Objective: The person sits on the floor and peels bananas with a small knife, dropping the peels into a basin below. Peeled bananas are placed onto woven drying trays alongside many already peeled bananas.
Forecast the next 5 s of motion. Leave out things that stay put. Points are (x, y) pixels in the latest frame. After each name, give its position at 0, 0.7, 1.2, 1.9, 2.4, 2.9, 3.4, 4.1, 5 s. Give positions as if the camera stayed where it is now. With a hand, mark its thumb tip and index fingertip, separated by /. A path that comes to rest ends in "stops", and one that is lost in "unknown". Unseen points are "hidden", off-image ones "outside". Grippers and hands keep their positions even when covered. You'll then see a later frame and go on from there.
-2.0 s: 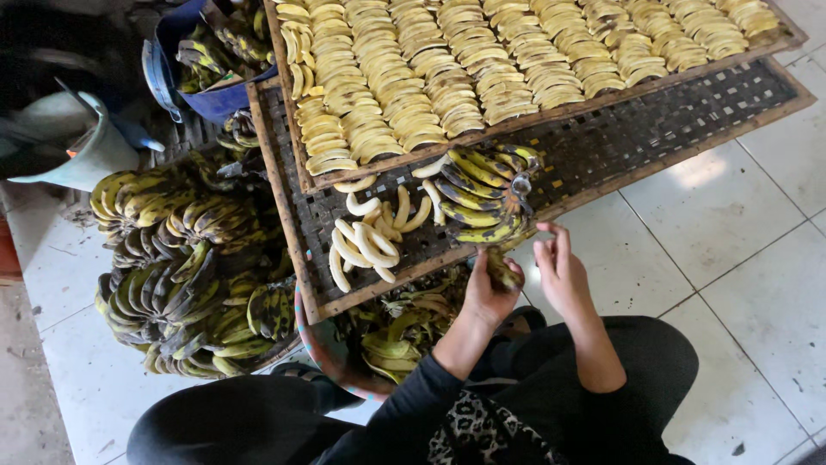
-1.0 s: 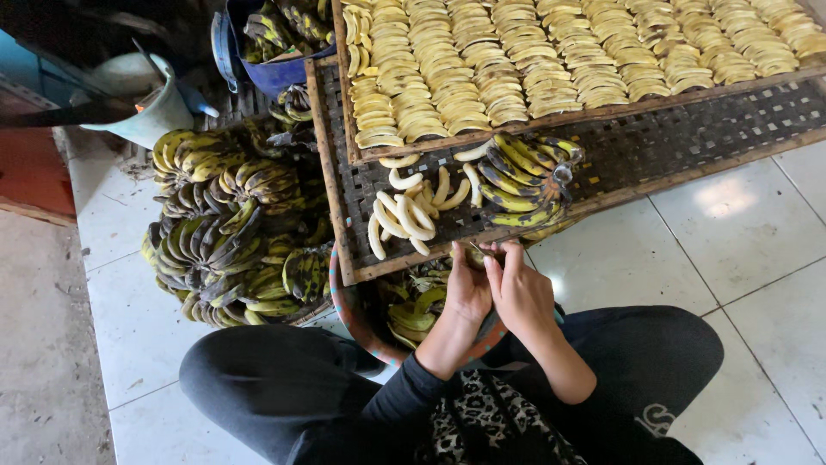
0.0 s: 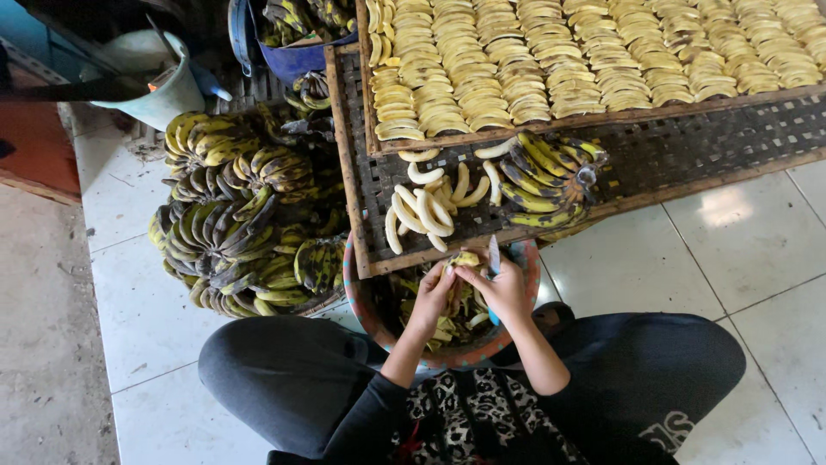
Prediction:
small knife with turquoise handle: (494, 271) (496, 270) (493, 289) (518, 296) (493, 271) (543, 264) (589, 258) hidden (512, 292)
banana: (465, 261) (451, 261) (452, 264) (389, 262) (445, 255) (392, 215) (388, 223) stops
banana: hidden hidden hidden hidden hidden (543, 228) (543, 220) (519, 268) (458, 274)
left hand: (450, 267)/(461, 267) (431, 271)/(456, 264) (442, 259)/(459, 259) (391, 249)/(391, 245) (458, 270)/(455, 256) (394, 204)/(393, 197) (429, 225)/(418, 212) (500, 281)/(509, 254) (468, 285)/(456, 254)
right hand: (459, 270)/(464, 252) (463, 269)/(467, 261) (475, 268)/(477, 271) (494, 281)/(500, 285) (467, 258)/(467, 252) (490, 259)/(500, 238) (541, 238)/(546, 219) (518, 285)/(530, 251) (502, 247)/(496, 281)

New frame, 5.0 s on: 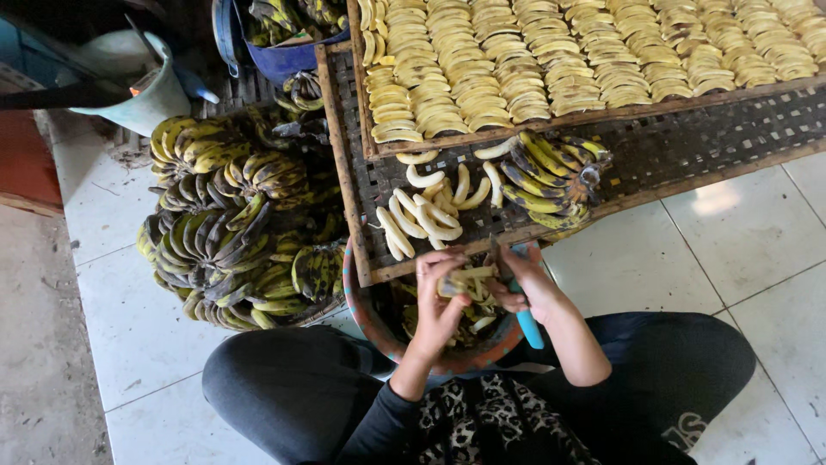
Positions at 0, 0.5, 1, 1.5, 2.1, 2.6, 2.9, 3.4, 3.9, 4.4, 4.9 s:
small knife with turquoise handle: (515, 294) (494, 268) (494, 284) (484, 261) (482, 267) (521, 279) (515, 243) hidden hidden hidden (564, 232)
banana: (462, 280) (455, 258) (412, 251) (442, 255) (442, 268) (431, 260) (410, 229) (428, 231) (396, 226) (380, 194) (380, 194)
banana: hidden hidden hidden hidden hidden hidden hidden hidden (526, 195) (525, 188) (559, 221)
left hand: (472, 291)/(459, 259) (442, 261)/(446, 252) (411, 253)/(418, 240) (433, 251)/(439, 250) (434, 258)/(445, 253) (390, 258)/(406, 248) (376, 227)/(391, 217) (400, 233)/(410, 221) (368, 227)/(373, 223) (377, 227)/(372, 222) (504, 248)/(487, 214)
right hand: (503, 249)/(498, 283) (469, 260)/(467, 247) (476, 264)/(472, 261) (461, 256)/(458, 240) (453, 253)/(456, 251) (523, 254)/(514, 255) (495, 242)/(500, 235) (447, 241)/(449, 236) (508, 258)/(513, 250) (525, 196)/(546, 181) (542, 216)/(567, 211)

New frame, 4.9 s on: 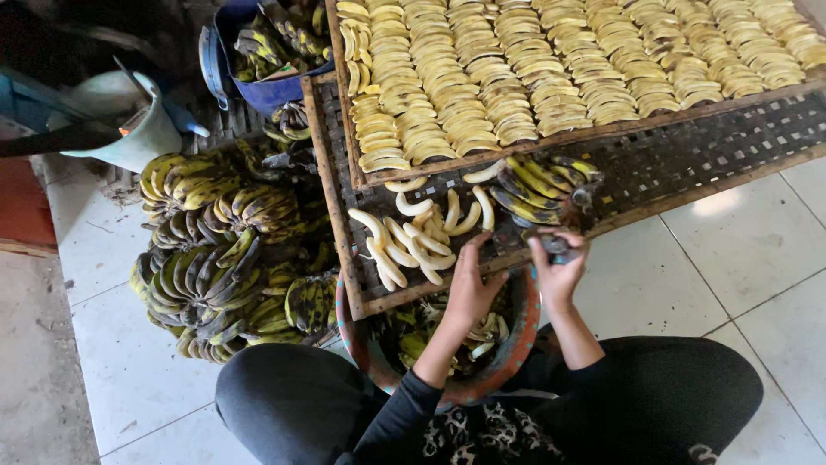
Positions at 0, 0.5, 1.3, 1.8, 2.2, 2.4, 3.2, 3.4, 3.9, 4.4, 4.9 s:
small knife with turquoise handle: (558, 253) (531, 284) (495, 325) (482, 298) (502, 276) (473, 266) (497, 279) (486, 281) (475, 296) (521, 283) (502, 278)
banana: (552, 242) (500, 275) (425, 284) (411, 280) (413, 281) (432, 273) (460, 280) (437, 279) (426, 289) (463, 289) (399, 252)
left hand: (498, 272)/(479, 238) (489, 291)/(491, 262) (441, 292)/(419, 272) (420, 289)/(403, 278) (407, 285)/(397, 273) (441, 276)/(433, 266) (447, 281)/(439, 265) (438, 275)/(442, 266) (403, 269)/(415, 258) (426, 270)/(441, 263) (368, 259)/(368, 248)
right hand: (534, 237)/(559, 231) (504, 285)/(522, 258) (484, 273)/(475, 303) (522, 257)/(499, 264) (474, 276)/(468, 266) (447, 274)/(449, 257) (485, 264)/(485, 271) (479, 269)/(477, 271) (458, 311)/(460, 291) (501, 278)/(503, 281) (495, 284)/(503, 279)

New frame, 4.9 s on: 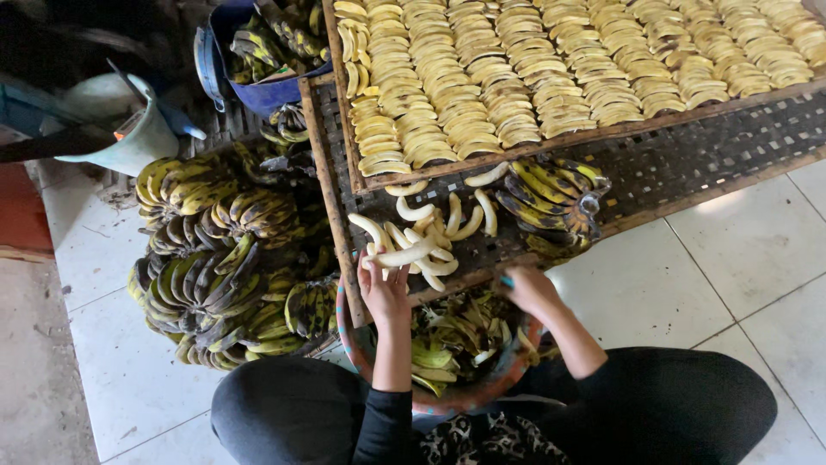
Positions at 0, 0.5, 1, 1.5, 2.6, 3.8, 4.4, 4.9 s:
small knife with turquoise handle: (505, 280) (511, 206) (631, 242) (586, 247) (523, 252) (479, 310) (477, 274) (450, 280)
banana: (400, 256) (397, 239) hidden hidden hidden hidden hidden hidden
banana: (529, 213) (535, 203) (584, 224) (551, 248) (488, 291) (433, 310) (405, 281) (414, 304)
left hand: (369, 263)/(368, 251) (400, 255)/(370, 240) (561, 322)/(558, 316) (543, 331)/(538, 326) (496, 312)/(476, 274) (419, 309)/(429, 287) (410, 288)/(409, 266) (397, 297)/(410, 296)
right hand: (497, 286)/(505, 281) (509, 208)/(522, 189) (615, 215)/(623, 220) (549, 246)/(575, 245) (491, 277)/(512, 259) (478, 279)/(491, 328) (455, 291)/(461, 276) (421, 291)/(420, 292)

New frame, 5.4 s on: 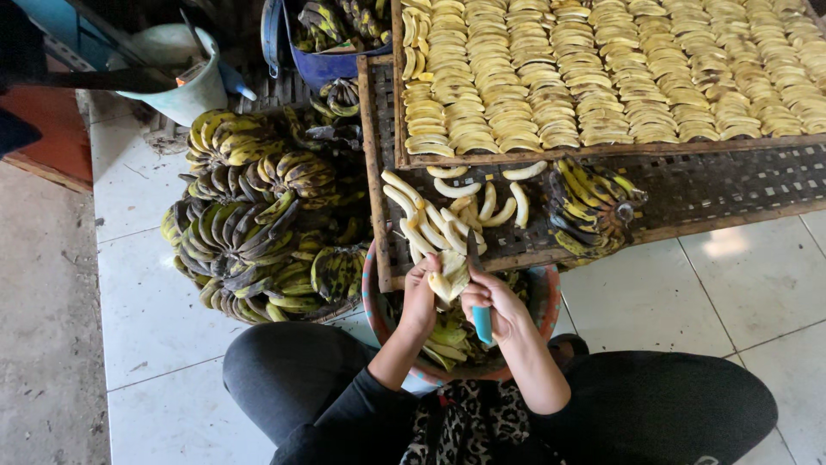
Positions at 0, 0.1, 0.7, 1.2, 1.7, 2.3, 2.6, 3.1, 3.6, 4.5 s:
small knife with turquoise handle: (478, 287) (482, 294) (476, 292) (445, 282) (529, 286) (582, 173) (632, 222) (565, 233) (550, 251) (521, 287)
banana: (449, 274) (456, 263) (458, 266) (421, 274) (416, 267) (415, 243) (412, 248) (419, 242) stops
banana: hidden hidden hidden hidden hidden (574, 192) (625, 205) (562, 231) (513, 257) (455, 296)
left hand: (430, 258)/(451, 260) (427, 270)/(444, 256) (439, 265)/(459, 262) (423, 265)/(449, 263) (409, 246)/(423, 242) (407, 231)/(421, 224) (405, 237)/(415, 229) (475, 248)/(452, 216) (506, 271)/(498, 247) (468, 295)/(459, 275)
right hand: (475, 261)/(476, 273) (479, 258)/(478, 268) (478, 258)/(471, 267) (453, 293)/(456, 272) (509, 276)/(511, 284) (561, 160)/(569, 160) (671, 176)/(656, 183) (565, 220)/(568, 216) (528, 258)/(528, 238) (520, 260)/(518, 286)

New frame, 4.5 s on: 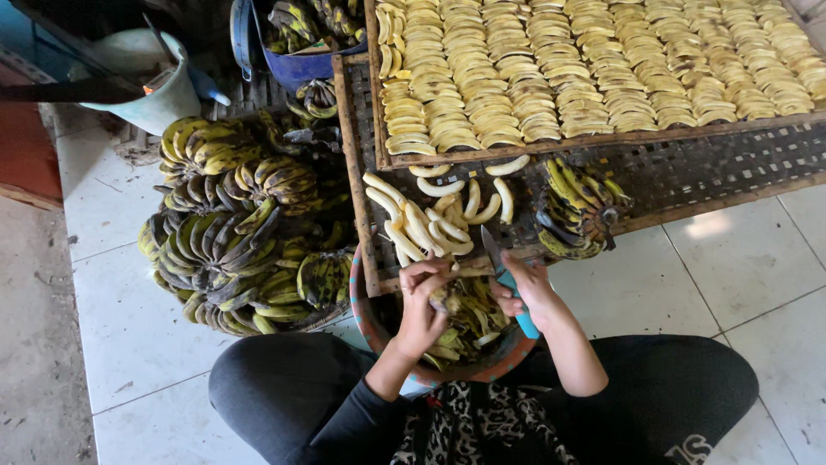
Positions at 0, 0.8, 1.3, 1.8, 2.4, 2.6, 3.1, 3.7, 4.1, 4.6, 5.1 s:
small knife with turquoise handle: (508, 283) (476, 308) (460, 304) (446, 299) (529, 244) (548, 252) (526, 276) (511, 292) (472, 281) (512, 278) (517, 293)
banana: (441, 297) (420, 270) (411, 271) (415, 269) (455, 261) (461, 268) (476, 287) (422, 261) (439, 273) (466, 263) (419, 239)
left hand: (455, 295)/(445, 275) (402, 256)/(418, 244) (393, 266)/(389, 242) (397, 257)/(412, 232) (452, 262)/(454, 257) (457, 268)/(458, 261) (473, 284)/(476, 275) (416, 251)/(410, 229) (437, 262)/(436, 253) (469, 267)/(468, 250) (421, 243)/(419, 230)
right hand: (506, 256)/(506, 282) (445, 316)/(451, 288) (452, 316)/(447, 290) (458, 308)/(450, 295) (552, 263)/(543, 241) (555, 283)/(549, 249) (500, 274)/(498, 266) (499, 290)/(502, 289) (458, 281)/(463, 275) (499, 267)/(495, 279) (503, 286)/(512, 288)

